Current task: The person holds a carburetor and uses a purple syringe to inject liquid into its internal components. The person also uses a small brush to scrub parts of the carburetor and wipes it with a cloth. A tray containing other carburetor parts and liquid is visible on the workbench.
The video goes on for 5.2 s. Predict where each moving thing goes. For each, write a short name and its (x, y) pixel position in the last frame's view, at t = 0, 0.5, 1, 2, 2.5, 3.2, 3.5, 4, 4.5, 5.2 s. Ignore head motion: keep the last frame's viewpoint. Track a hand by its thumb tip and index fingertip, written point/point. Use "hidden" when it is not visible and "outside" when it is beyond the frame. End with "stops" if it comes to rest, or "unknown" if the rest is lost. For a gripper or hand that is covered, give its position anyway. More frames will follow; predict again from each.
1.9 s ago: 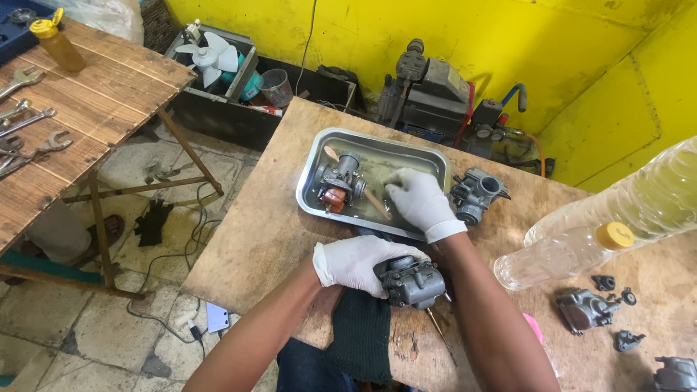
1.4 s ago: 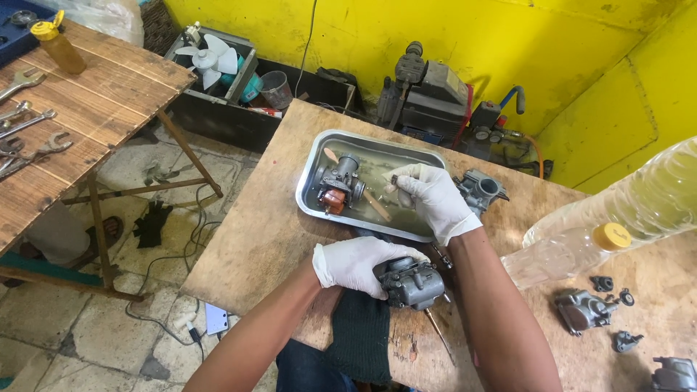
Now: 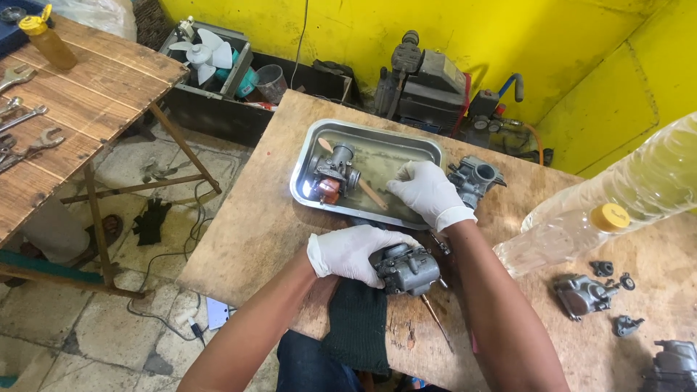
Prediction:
purple-handled screwdriver: hidden (459, 249) (460, 247) (462, 244) (465, 253) (465, 255) (514, 265) (538, 307) (523, 303) (514, 297)
left hand: (384, 291)/(425, 245) (387, 300)/(408, 251) (395, 313)/(405, 250) (397, 310)/(397, 252) (404, 310)/(397, 256) (409, 310)/(404, 257) (410, 306)/(405, 258) (413, 303)/(402, 263) (413, 301)/(400, 263) (412, 302)/(396, 263)
right hand: (386, 188)/(392, 187) (396, 169)/(403, 167) (429, 235)/(428, 204) (461, 257)/(469, 249) (464, 276)/(468, 265) (463, 274)/(472, 264) (508, 284)/(523, 256) (525, 313)/(624, 289) (504, 310)/(590, 292) (496, 307)/(583, 282)

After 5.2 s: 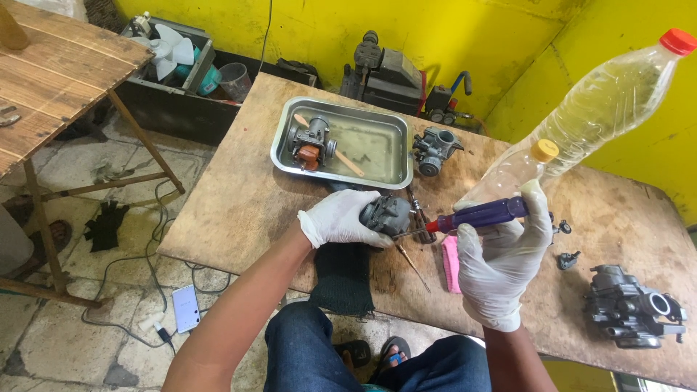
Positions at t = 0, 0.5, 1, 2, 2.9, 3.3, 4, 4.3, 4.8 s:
purple-handled screwdriver: (477, 216) (485, 216) (483, 216) (452, 208) (443, 207) stops
right hand: (463, 226)/(528, 189) (472, 226)/(539, 197) (470, 228)/(536, 198) (436, 217)/(484, 176) (424, 211)/(455, 173) (423, 212)/(452, 174) (446, 206)/(449, 169) (441, 204)/(445, 168) (442, 209)/(444, 173)

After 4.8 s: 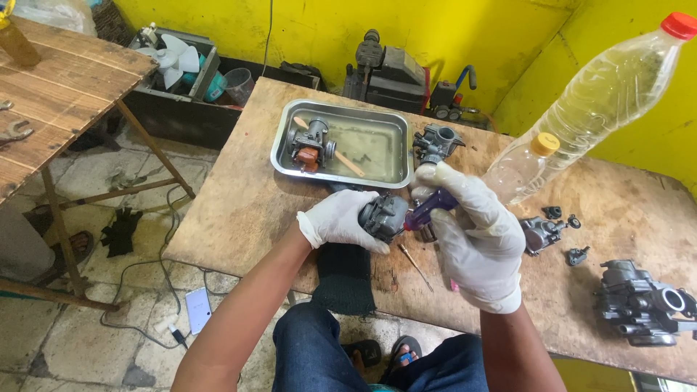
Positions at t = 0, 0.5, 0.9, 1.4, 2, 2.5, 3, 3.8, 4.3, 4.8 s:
right hand: (434, 208)/(435, 171) (435, 198)/(441, 165) (415, 209)/(443, 176) (414, 205)/(446, 174) (441, 208)/(431, 178) (433, 208)/(433, 176) (436, 209)/(429, 181) (425, 210)/(431, 168) (430, 210)/(429, 176) (432, 209)/(436, 177)

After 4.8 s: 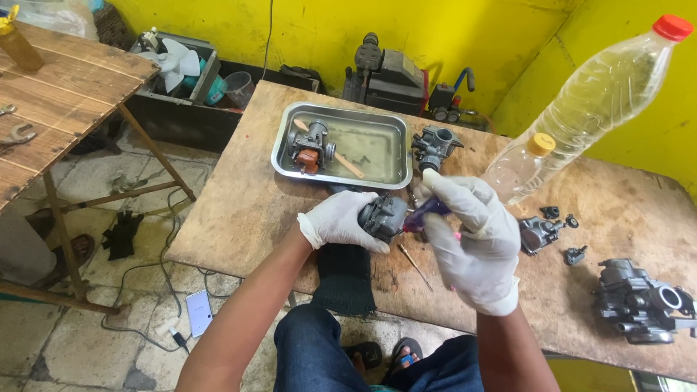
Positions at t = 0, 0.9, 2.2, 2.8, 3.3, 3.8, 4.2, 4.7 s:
purple-handled screwdriver: (426, 211) (424, 208) (417, 208) (423, 202) (496, 171) (467, 161) (461, 161) (451, 148)
right hand: (430, 207)/(433, 176) (418, 206)/(424, 173) (423, 206)/(415, 177) (427, 156)/(428, 197) (531, 130)/(502, 169) (498, 122)/(471, 160) (491, 119)/(463, 159) (506, 111)/(450, 126)

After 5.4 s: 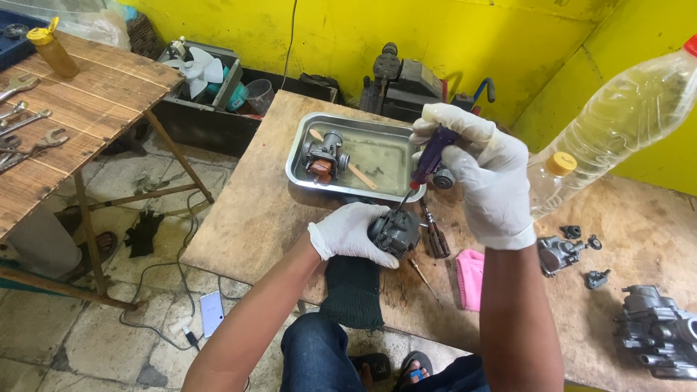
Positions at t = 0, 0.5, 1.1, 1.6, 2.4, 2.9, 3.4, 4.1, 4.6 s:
purple-handled screwdriver: (430, 157) (419, 159) (433, 155) (426, 162) (417, 154) (416, 159) (414, 160) (415, 146) (416, 151)
left hand: (397, 269)/(392, 234) (399, 268)/(394, 231) (395, 256)/(402, 191) (391, 219)/(417, 197) (401, 200)/(419, 218) stops
right hand: (419, 143)/(427, 109) (407, 151)/(406, 119) (431, 143)/(423, 121) (428, 149)/(417, 127) (423, 147)/(405, 118) (413, 161)/(404, 124) (410, 163)/(400, 126) (422, 143)/(402, 109) (422, 148)/(405, 108)

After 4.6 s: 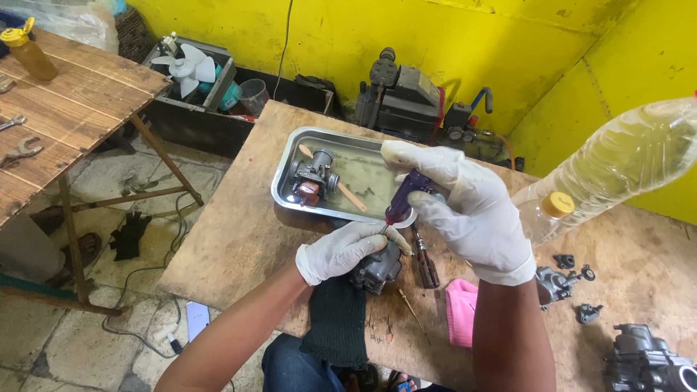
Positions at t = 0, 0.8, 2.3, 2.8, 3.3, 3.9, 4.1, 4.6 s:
right hand: (410, 193)/(393, 150) (402, 199)/(396, 158) (411, 192)/(390, 155) (402, 202)/(400, 157) (397, 198)/(395, 160) (405, 204)/(400, 168) (417, 199)/(400, 159) (415, 208)/(393, 170)

